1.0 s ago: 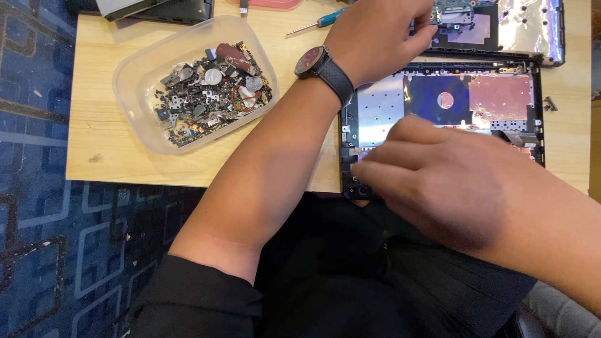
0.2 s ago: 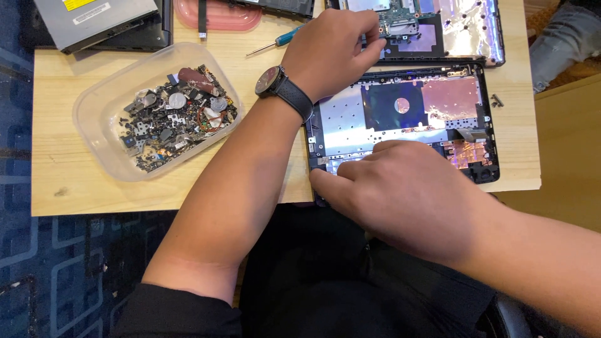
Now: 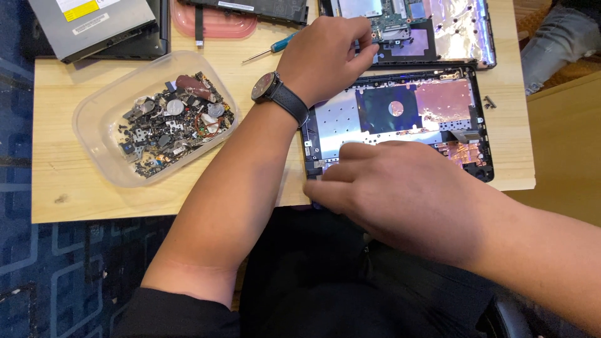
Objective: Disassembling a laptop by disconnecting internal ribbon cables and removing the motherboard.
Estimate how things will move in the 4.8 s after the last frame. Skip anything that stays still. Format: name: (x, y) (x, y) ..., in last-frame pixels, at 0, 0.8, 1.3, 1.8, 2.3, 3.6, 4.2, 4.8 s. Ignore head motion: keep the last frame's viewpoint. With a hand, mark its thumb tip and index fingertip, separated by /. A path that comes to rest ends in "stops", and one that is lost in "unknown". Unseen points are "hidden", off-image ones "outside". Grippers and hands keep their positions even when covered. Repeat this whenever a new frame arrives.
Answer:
right hand: (354, 199)/(348, 201) (358, 200)/(343, 201) (351, 189)/(344, 187) (365, 203)/(334, 200) (356, 203)/(347, 204) (347, 205)/(333, 204) (329, 211)/(322, 213) (370, 209)/(346, 200)

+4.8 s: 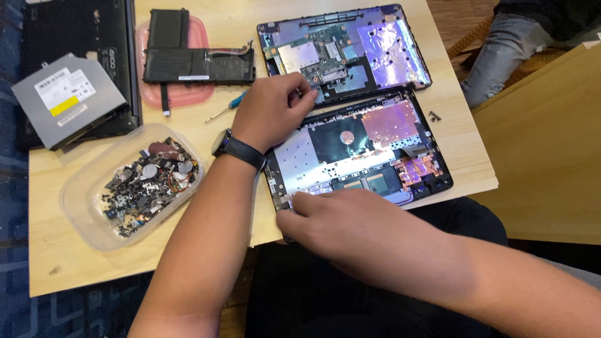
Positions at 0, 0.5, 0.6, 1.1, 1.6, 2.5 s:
teal-handled screwdriver with red cap: hidden (469, 138) (474, 136) (473, 139) (466, 138) (479, 151)
left hand: (315, 92)/(305, 104) (318, 95)/(309, 105) (320, 97)/(310, 106) (330, 117)/(316, 99) (325, 102)/(316, 103) (319, 98)/(307, 106)
right hand: (326, 235)/(301, 231) (452, 127)/(463, 126) (463, 124)/(476, 127) (463, 131)/(475, 132) (456, 132)/(467, 132) (482, 159)/(480, 140)

